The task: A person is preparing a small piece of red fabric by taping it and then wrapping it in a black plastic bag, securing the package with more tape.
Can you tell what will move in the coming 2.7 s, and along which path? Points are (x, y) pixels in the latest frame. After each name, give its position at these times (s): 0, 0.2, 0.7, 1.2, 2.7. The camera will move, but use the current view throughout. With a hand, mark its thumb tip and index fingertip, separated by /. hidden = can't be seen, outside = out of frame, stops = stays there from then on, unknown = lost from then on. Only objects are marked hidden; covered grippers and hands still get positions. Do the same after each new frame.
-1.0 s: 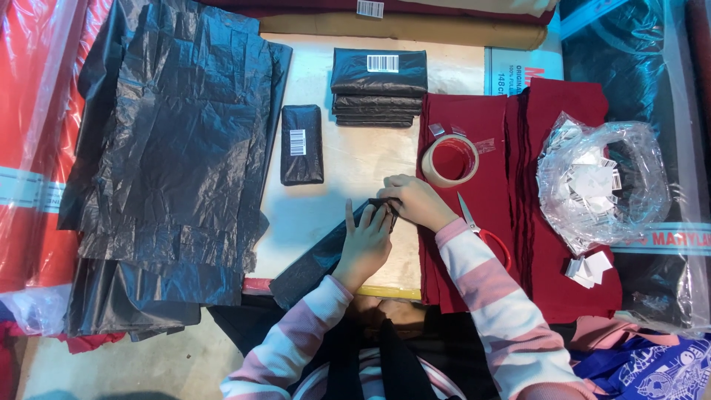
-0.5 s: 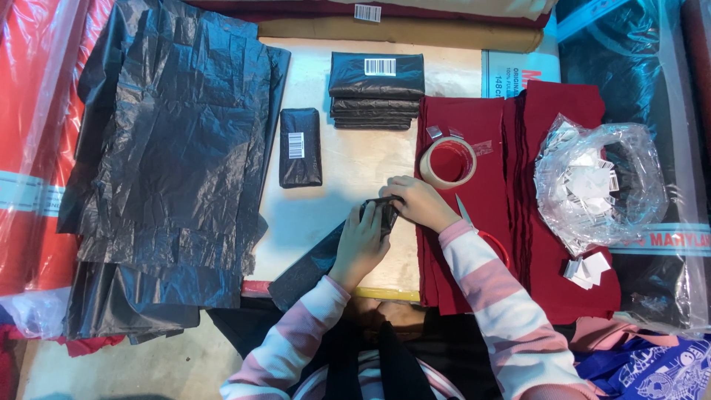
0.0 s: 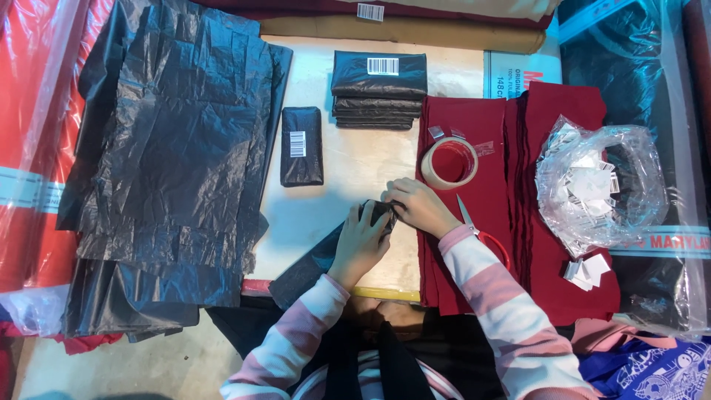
long black plastic-wrapped package: (328, 256) (328, 256) (326, 256) (334, 255) (378, 265)
left hand: (387, 235)/(388, 215) (388, 233)/(387, 217) (386, 236)/(381, 209) (389, 232)/(376, 210) (389, 216)/(369, 196)
right hand: (390, 204)/(391, 202) (391, 205)/(392, 206) (388, 209)/(395, 212) (405, 212)/(391, 199) (384, 187)/(378, 191)

